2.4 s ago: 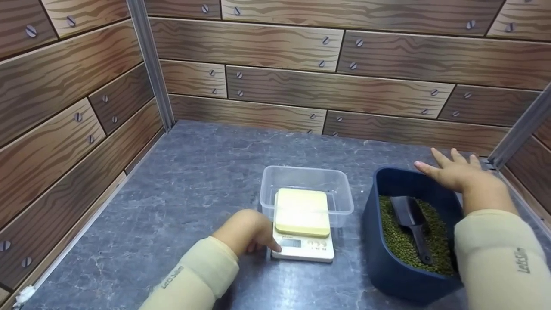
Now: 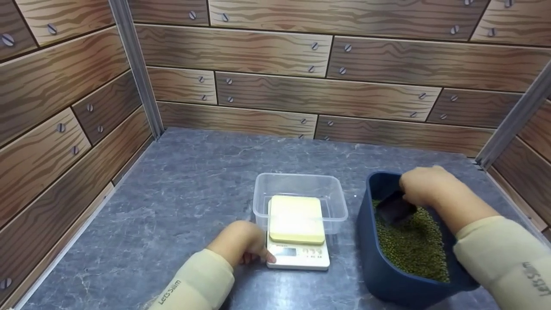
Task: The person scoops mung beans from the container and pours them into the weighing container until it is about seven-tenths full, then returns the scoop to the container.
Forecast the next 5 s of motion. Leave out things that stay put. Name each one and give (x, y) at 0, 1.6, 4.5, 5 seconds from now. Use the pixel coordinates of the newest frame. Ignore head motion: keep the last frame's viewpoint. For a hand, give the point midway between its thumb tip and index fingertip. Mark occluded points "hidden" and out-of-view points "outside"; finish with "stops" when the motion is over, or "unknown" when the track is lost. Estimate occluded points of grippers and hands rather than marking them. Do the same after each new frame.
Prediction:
black plastic scoop: (396, 207) (402, 231) (396, 193) hidden
right hand: (410, 199) (401, 227) (414, 184) unknown

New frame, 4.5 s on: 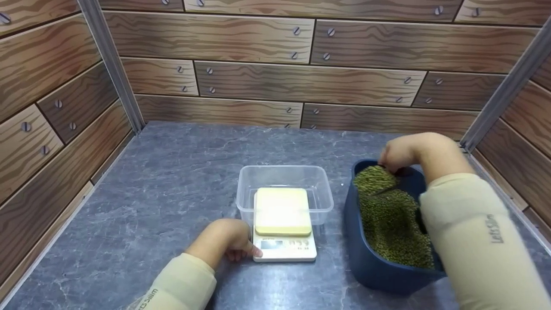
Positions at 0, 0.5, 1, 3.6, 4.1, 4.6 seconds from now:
black plastic scoop: (381, 180) hidden hidden hidden hidden (386, 232)

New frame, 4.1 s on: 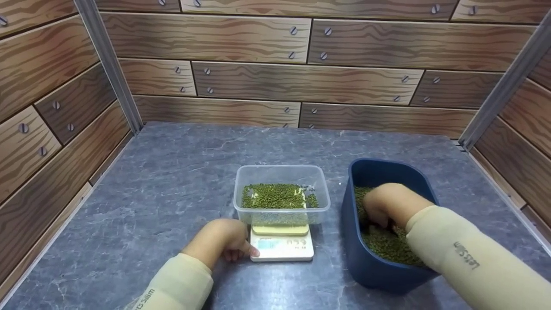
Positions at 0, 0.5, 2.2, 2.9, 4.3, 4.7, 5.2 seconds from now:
black plastic scoop: hidden (383, 231) (407, 189) (407, 185) (325, 173) (311, 168) (327, 162)
right hand: (392, 222) (395, 215) (426, 180) (426, 180) (346, 168) (332, 164) (345, 160)

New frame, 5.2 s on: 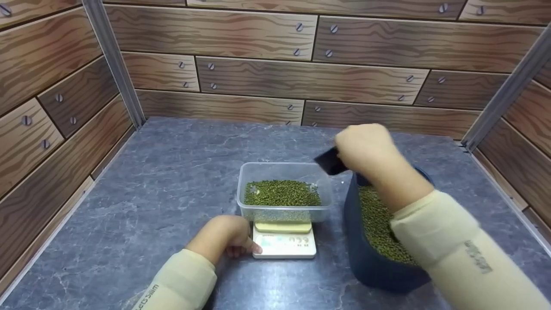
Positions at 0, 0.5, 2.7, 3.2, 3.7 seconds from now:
black plastic scoop: (332, 160) (392, 181) hidden hidden (383, 231)
right hand: (350, 159) (407, 171) unknown

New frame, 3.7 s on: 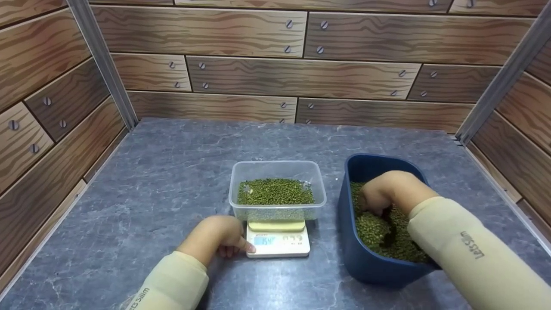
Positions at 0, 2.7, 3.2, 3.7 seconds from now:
black plastic scoop: (376, 227) (401, 170) (369, 163) (330, 167)
right hand: (384, 209) (424, 166) (389, 161) (355, 166)

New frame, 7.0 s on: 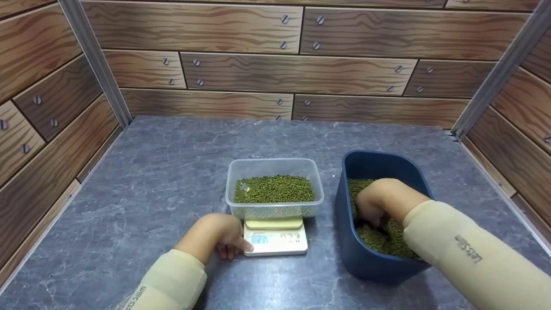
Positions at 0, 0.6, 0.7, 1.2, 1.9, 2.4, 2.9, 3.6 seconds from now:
black plastic scoop: (377, 229) (378, 221) (381, 215) (389, 196) (402, 177) (403, 174) (361, 164) (301, 161)
right hand: (384, 222) (396, 208) (399, 204) (410, 193) (422, 173) (420, 170) (377, 171) (328, 166)

